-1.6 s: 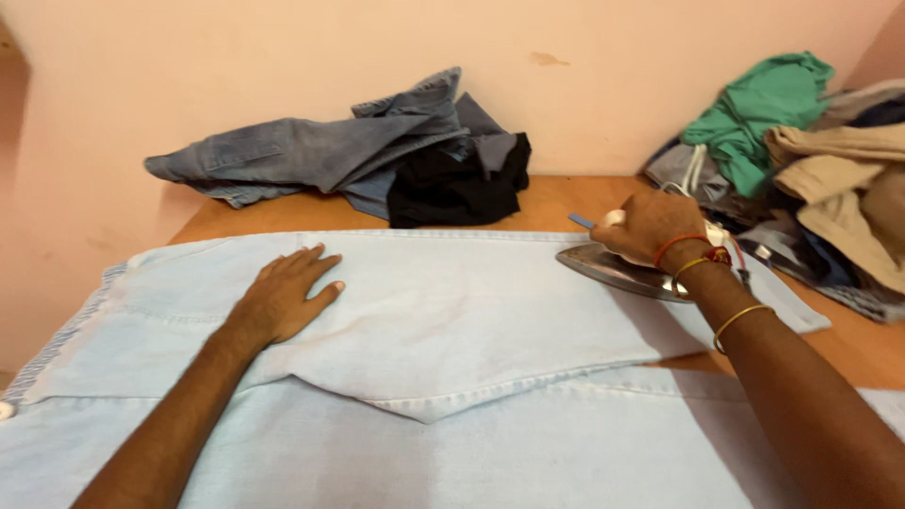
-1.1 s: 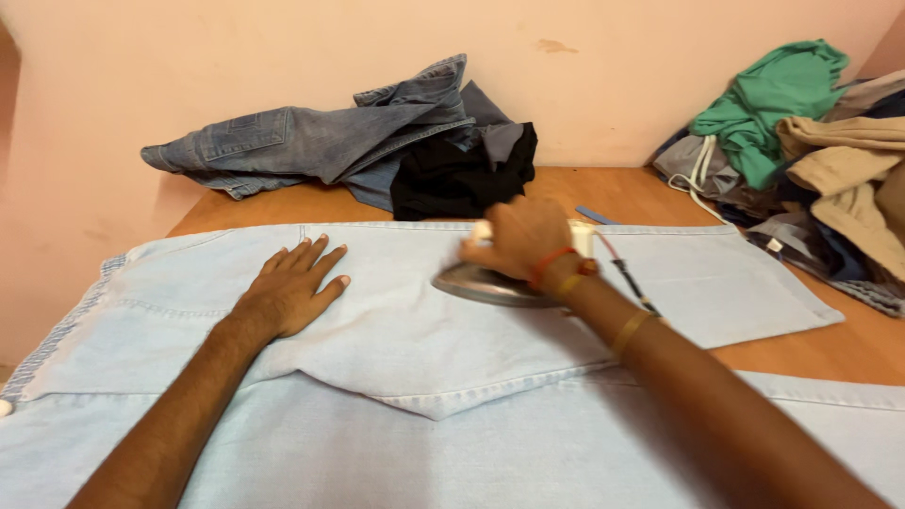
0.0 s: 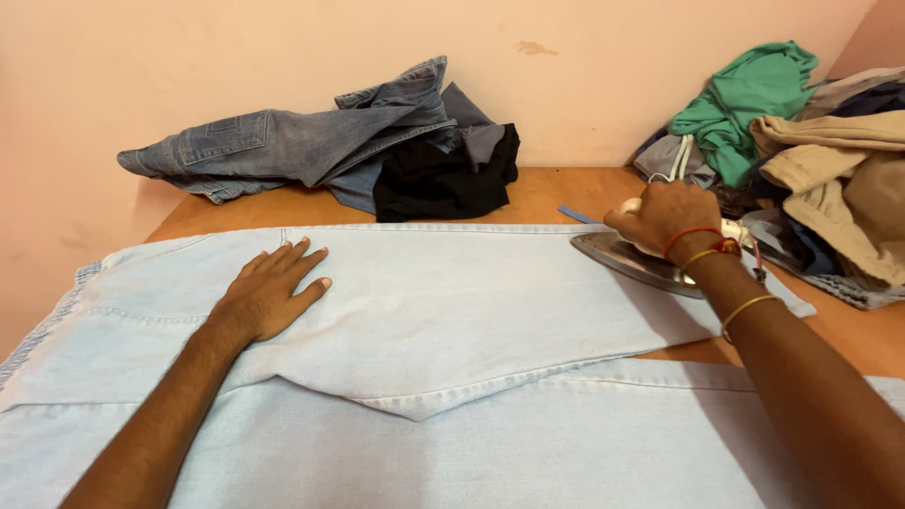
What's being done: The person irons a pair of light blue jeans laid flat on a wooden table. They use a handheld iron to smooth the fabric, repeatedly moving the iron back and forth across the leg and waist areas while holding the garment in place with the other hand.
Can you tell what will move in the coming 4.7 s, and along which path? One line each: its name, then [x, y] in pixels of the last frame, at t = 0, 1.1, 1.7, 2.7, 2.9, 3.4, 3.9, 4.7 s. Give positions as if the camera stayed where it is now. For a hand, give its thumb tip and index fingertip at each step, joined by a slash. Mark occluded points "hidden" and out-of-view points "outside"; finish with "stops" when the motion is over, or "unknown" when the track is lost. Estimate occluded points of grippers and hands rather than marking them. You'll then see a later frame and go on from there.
white-handled metal clothes iron: [655, 257] [414, 266] [706, 273] [617, 312] [723, 306] [668, 287] [487, 256] [424, 281]
right hand: [610, 218]/[651, 220] [366, 238]/[410, 225] [659, 236]/[697, 235] [569, 281]/[604, 272] [675, 273]/[709, 271] [622, 248]/[666, 250] [444, 220]/[487, 218] [375, 252]/[423, 240]

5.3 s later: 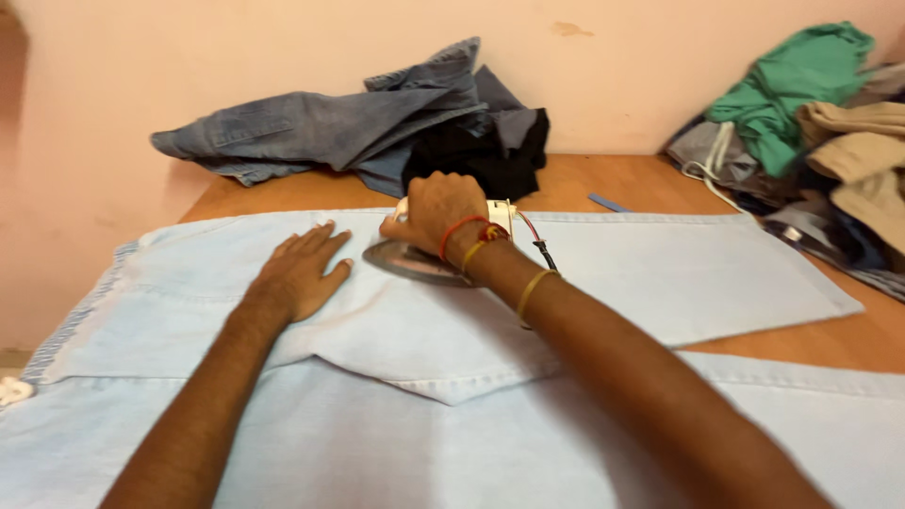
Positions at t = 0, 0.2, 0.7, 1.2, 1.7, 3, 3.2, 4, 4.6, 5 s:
white-handled metal clothes iron: [430, 254] [511, 275] [635, 236] [534, 286] [428, 222] [433, 218] [413, 237] [319, 222] [334, 263] [321, 218]
left hand: [349, 265]/[346, 232] [345, 264]/[343, 231] [348, 265]/[346, 234] [347, 262]/[342, 230] [341, 257]/[342, 229] [251, 263]/[238, 238] [249, 260]/[237, 236] [239, 253]/[237, 233] [208, 261]/[203, 247] [202, 269]/[206, 244]
right hand: [386, 226]/[430, 213] [453, 247]/[500, 231] [593, 195]/[638, 193] [479, 258]/[527, 246] [380, 196]/[421, 189] [382, 188]/[425, 186] [359, 213]/[406, 204] [267, 196]/[307, 190] [272, 237]/[324, 225] [268, 184]/[305, 183]

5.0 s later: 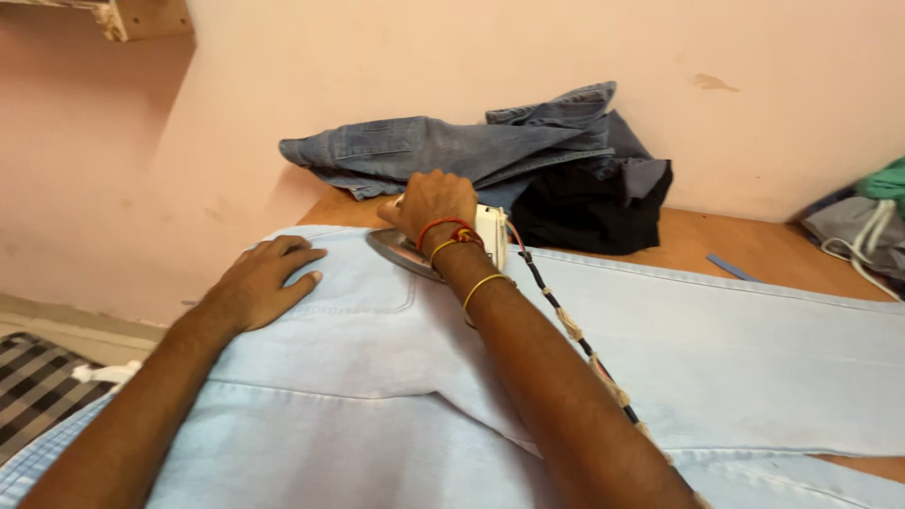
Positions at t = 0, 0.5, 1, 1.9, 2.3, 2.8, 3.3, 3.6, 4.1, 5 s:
white-handled metal clothes iron: [431, 246] [417, 299] [388, 253] [363, 281] [355, 241] [574, 294] [875, 345] [791, 355] [474, 291] [833, 358]
left hand: [315, 276]/[321, 252] [311, 265]/[313, 244] [301, 245]/[306, 227] [288, 223]/[306, 231] [289, 220]/[295, 223] [299, 245]/[296, 232] [294, 239]/[308, 246] [288, 239]/[305, 241] [294, 252]/[300, 236] [290, 262]/[305, 242]
right hand: [391, 206]/[424, 209] [363, 269]/[414, 259] [341, 218]/[378, 218] [299, 250]/[353, 236] [289, 216]/[341, 206] [527, 262]/[568, 249] [822, 285]/[881, 306] [738, 298]/[779, 302] [423, 250]/[468, 246] [771, 315]/[805, 302]

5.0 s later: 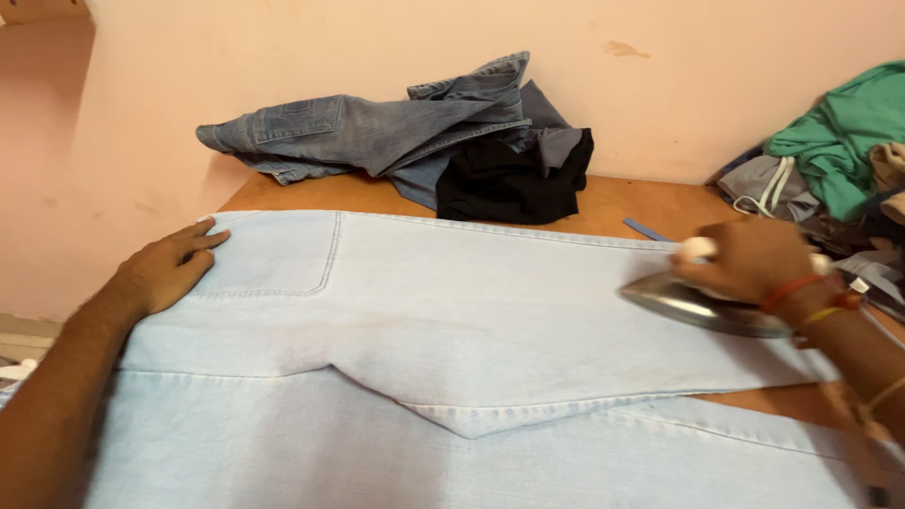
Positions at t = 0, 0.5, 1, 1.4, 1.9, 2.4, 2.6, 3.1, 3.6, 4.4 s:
white-handled metal clothes iron: [721, 297] [682, 317] [389, 279] [422, 291] [764, 320] [738, 319] [643, 333] [453, 271] [462, 274] [745, 287]
right hand: [670, 264]/[699, 251] [641, 291]/[663, 272] [333, 239]/[381, 235] [363, 259]/[416, 254] [717, 283]/[746, 278] [704, 294]/[723, 280] [595, 302]/[632, 291] [402, 232]/[449, 231] [413, 239]/[460, 235] [703, 245]/[741, 253]

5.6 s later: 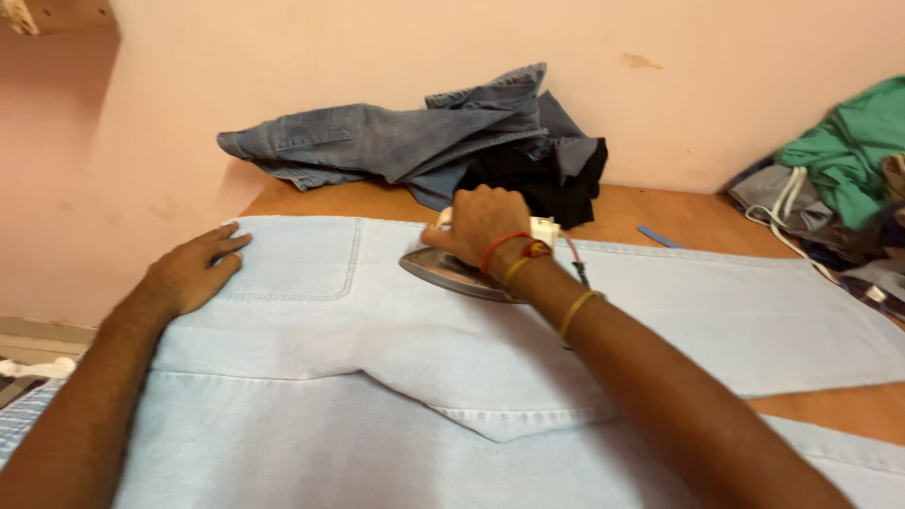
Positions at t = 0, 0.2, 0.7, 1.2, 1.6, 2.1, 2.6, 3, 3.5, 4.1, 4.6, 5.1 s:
white-handled metal clothes iron: [475, 264] [569, 280] [774, 302] [720, 319] [526, 294] [452, 266] [747, 318] [800, 322] [554, 315] [429, 240] [472, 300] [448, 244]
left hand: [237, 260]/[247, 237] [238, 260]/[248, 237] [244, 261]/[251, 240] [242, 259]/[249, 237] [245, 260]/[253, 237] [250, 262]/[251, 233] [320, 253]/[319, 241] [362, 274]/[358, 245] [358, 270]/[357, 241] [354, 267]/[348, 238] [352, 267]/[350, 239] [356, 267]/[361, 240]
right hand: [427, 231]/[473, 224] [518, 244]/[561, 240] [735, 247]/[776, 264] [672, 276]/[707, 277] [476, 256]/[523, 253] [405, 233]/[445, 225] [690, 277]/[726, 276] [749, 276]/[786, 281] [498, 287]/[553, 279] [378, 202]/[418, 201] [415, 283]/[460, 264] [403, 200]/[438, 207]

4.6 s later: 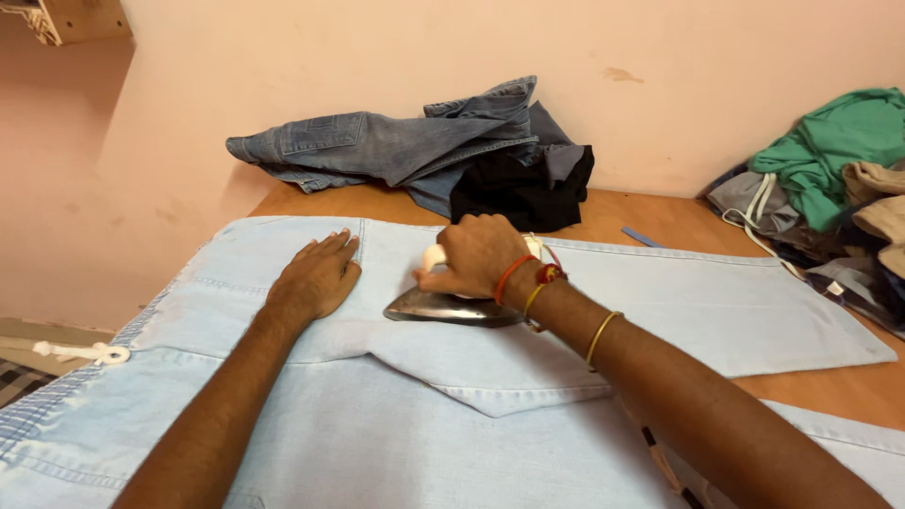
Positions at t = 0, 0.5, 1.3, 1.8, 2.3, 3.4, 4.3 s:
white-handled metal clothes iron: [470, 294] [447, 243] [762, 299] [707, 312] [452, 286] [786, 324] [473, 269]
left hand: [355, 264]/[354, 239] [360, 264]/[364, 240] [359, 267]/[362, 245] [363, 266]/[362, 243] [366, 268]/[365, 244] [364, 272]/[364, 249] [372, 279]/[363, 248]
right hand: [416, 277]/[458, 261] [404, 202]/[437, 209] [716, 257]/[753, 265] [660, 281]/[691, 276] [404, 256]/[448, 251] [739, 294]/[765, 291] [431, 240]/[470, 238]

